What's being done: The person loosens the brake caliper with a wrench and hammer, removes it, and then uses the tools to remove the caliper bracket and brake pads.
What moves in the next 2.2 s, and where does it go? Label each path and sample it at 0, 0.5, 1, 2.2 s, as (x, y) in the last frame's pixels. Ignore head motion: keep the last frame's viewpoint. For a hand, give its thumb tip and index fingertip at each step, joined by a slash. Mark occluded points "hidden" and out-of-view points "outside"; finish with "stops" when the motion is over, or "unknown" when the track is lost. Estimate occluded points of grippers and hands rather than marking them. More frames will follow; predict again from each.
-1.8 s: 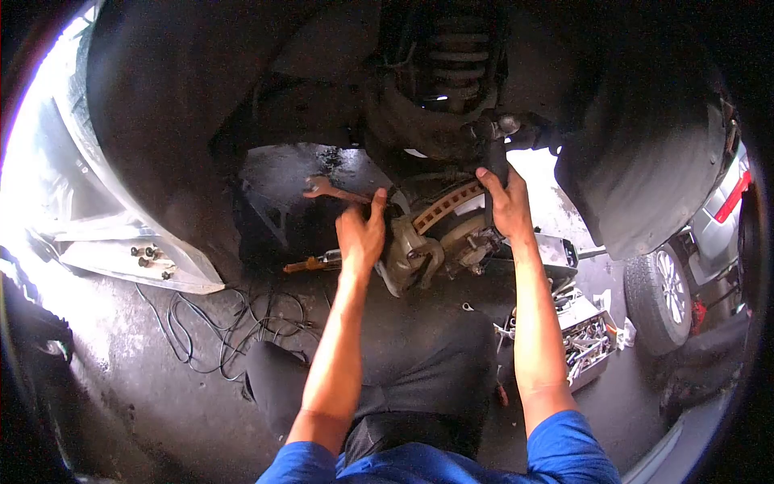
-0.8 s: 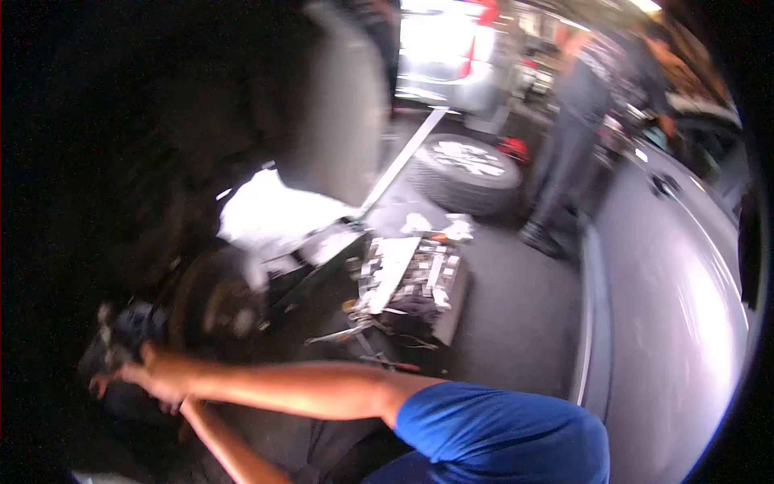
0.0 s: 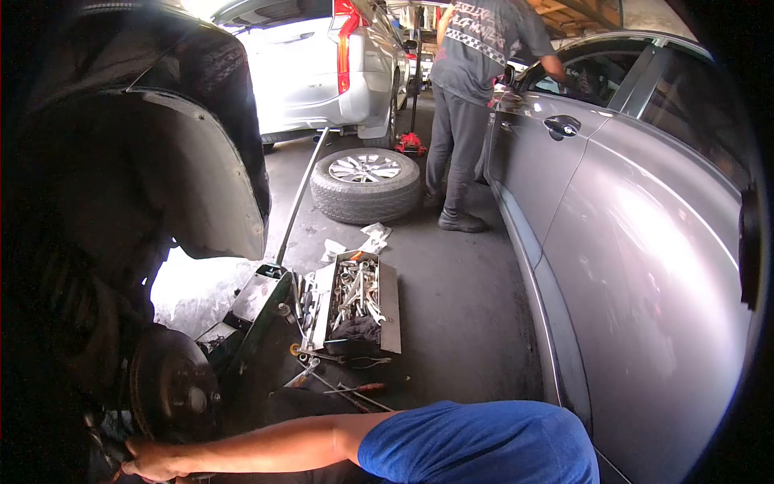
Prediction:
ball-peen hammer with black handle: (115, 450) (115, 446) (98, 370) (99, 365)
right hand: (129, 467)/(123, 454) (128, 460)/(131, 445) (100, 384)/(107, 365) (108, 384)/(116, 372)

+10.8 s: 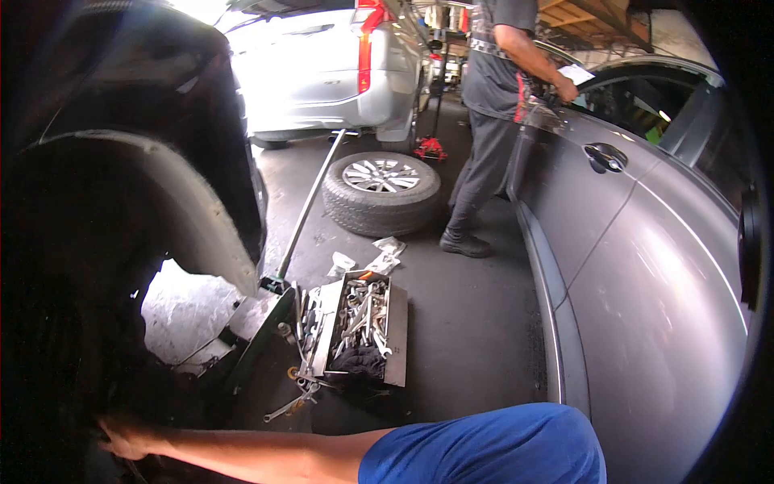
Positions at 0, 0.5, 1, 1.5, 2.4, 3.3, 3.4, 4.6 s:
ball-peen hammer with black handle: hidden (91, 426) (91, 425) (91, 424) (92, 421) (99, 480) hidden hidden

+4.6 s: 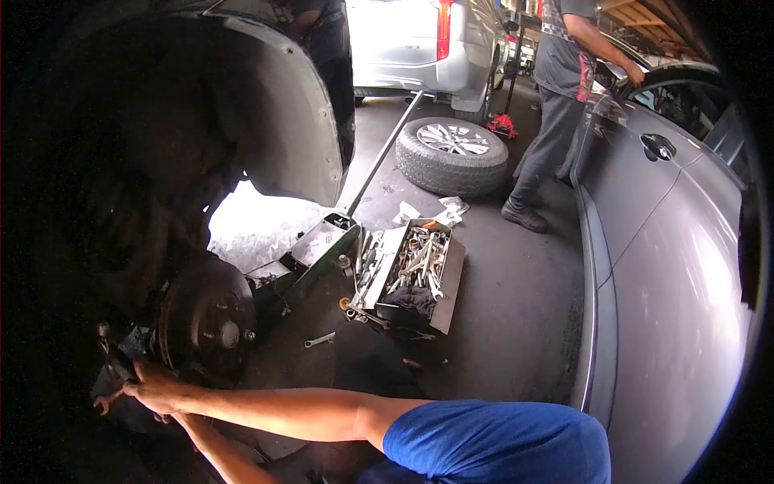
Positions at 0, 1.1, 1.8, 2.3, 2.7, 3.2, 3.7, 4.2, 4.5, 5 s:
rusty combination wrench: (116, 394) (121, 392) (129, 380) (129, 380) (129, 381) (133, 379) (130, 388) stops
ball-peen hammer with black handle: (121, 364) (137, 278) (103, 328) (124, 375) (128, 300) (121, 360) (109, 316) (150, 262) (144, 268) (144, 270)
left hand: (154, 369)/(153, 364) (150, 365)/(149, 358) (139, 367)/(149, 368) (142, 367)/(155, 369) (140, 369)/(151, 370) (146, 366)/(159, 367) (144, 365)/(155, 366) (143, 364)/(148, 361) (142, 365)/(146, 366) (141, 374)/(147, 376)
right hand: (126, 388)/(135, 375) (126, 299)/(135, 294) (103, 343)/(116, 349) (121, 375)/(131, 374) (114, 302)/(124, 304) (123, 370)/(138, 367) (109, 336)/(125, 337) (146, 281)/(158, 274) (148, 285)/(149, 285) (151, 287)/(145, 286)

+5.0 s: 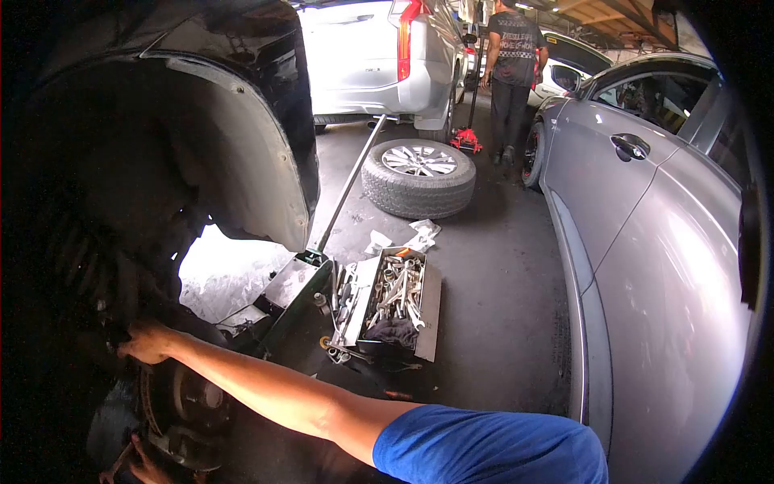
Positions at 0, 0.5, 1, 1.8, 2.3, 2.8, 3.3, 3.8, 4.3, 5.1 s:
rusty combination wrench: (122, 457) (123, 474) (111, 414) (109, 414) (113, 432) (109, 434) (108, 447) (119, 457) (116, 449) (124, 454)
ball-peen hammer with black handle: (117, 334) (123, 343) (130, 335) (135, 325) (127, 339) (116, 330) stops
left hand: (133, 439)/(138, 440) (134, 435)/(133, 430) (136, 436)/(132, 435) (130, 426)/(133, 432) (133, 433)/(137, 428) (128, 426)/(126, 425) (123, 434)/(115, 430) (131, 433)/(130, 433) stops
right hand: (127, 352)/(120, 350) (138, 353)/(127, 356) (126, 333)/(126, 328) (136, 324)/(134, 318) (139, 349)/(124, 353) (127, 353)/(124, 355) (129, 354)/(121, 354) (127, 355)/(123, 355) (128, 354)/(124, 353) (134, 352)/(122, 355)

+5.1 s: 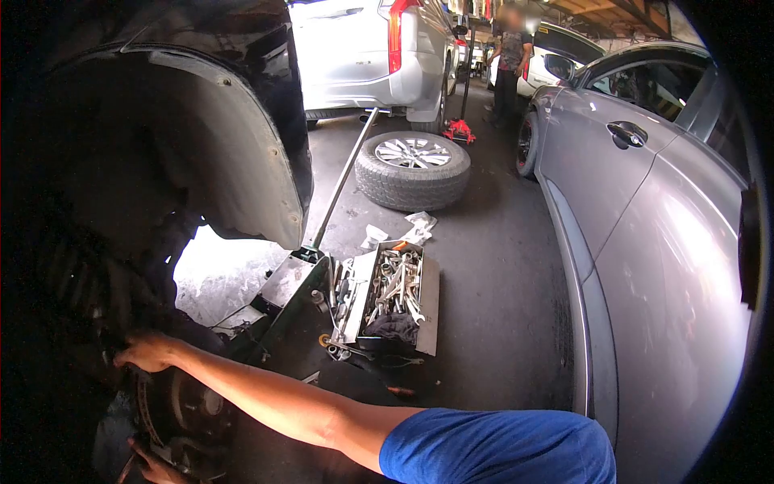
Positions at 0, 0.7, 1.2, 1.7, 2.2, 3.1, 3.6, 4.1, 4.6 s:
rusty combination wrench: (128, 466) (125, 472) (125, 458) (121, 455) (118, 452) (125, 457) (125, 462) (124, 475) (123, 470)
ball-peen hammer with black handle: (111, 342) (112, 350) (132, 333) (128, 342) (129, 337) (127, 342) (131, 336) (119, 344) (109, 340)
right hand: (130, 361)/(118, 366) (132, 360)/(119, 365) (133, 331)/(130, 327) (125, 343)/(127, 327) (127, 340)/(128, 327) (126, 341)/(127, 331) (133, 338)/(126, 339) (133, 362)/(121, 366) (118, 365)/(122, 352)

